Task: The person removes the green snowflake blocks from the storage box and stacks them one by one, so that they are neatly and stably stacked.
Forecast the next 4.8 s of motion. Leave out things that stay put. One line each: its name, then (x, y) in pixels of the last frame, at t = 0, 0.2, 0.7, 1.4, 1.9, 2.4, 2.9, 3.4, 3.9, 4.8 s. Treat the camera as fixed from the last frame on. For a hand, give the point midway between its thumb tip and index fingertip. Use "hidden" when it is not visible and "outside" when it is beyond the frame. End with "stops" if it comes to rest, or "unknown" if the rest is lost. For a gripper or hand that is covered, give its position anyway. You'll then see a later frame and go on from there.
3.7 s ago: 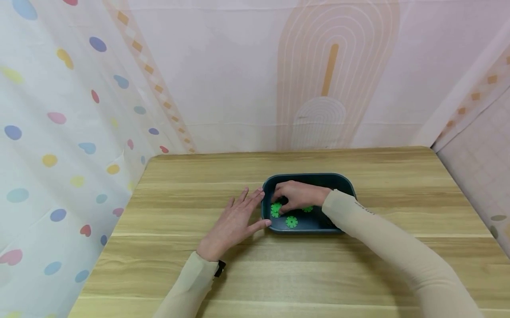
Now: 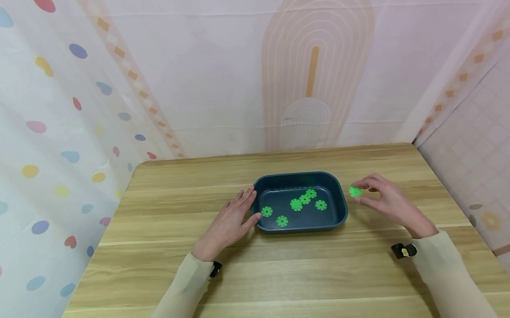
green snowflake block: (355, 192) (359, 195) (362, 197) (365, 199) stops
right hand: (340, 193) (344, 195) (348, 198) (349, 200) (349, 203) (350, 202) (352, 200) (339, 192) (310, 197) (285, 202)

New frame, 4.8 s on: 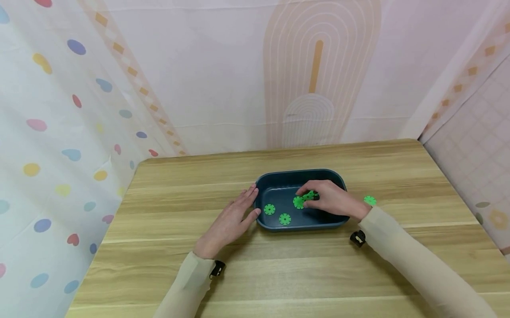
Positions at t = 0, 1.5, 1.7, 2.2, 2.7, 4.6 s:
green snowflake block: (299, 201) (299, 203) (298, 204) (297, 203) (298, 199) (349, 186)
right hand: (288, 200) (285, 205) (284, 205) (283, 204) (284, 200) (334, 189)

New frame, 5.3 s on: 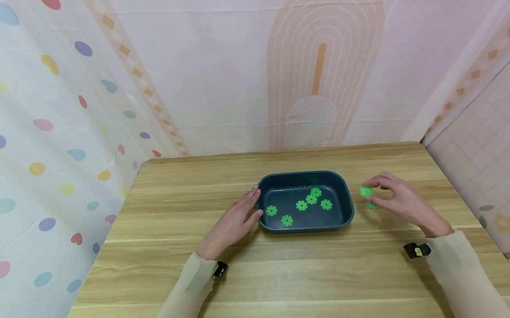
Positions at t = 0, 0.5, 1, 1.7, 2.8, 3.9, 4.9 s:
green snowflake block: (367, 192) (373, 195) (373, 199) (371, 202) stops
right hand: (351, 192) (357, 195) (358, 199) (355, 202) (355, 202) (355, 192) unknown

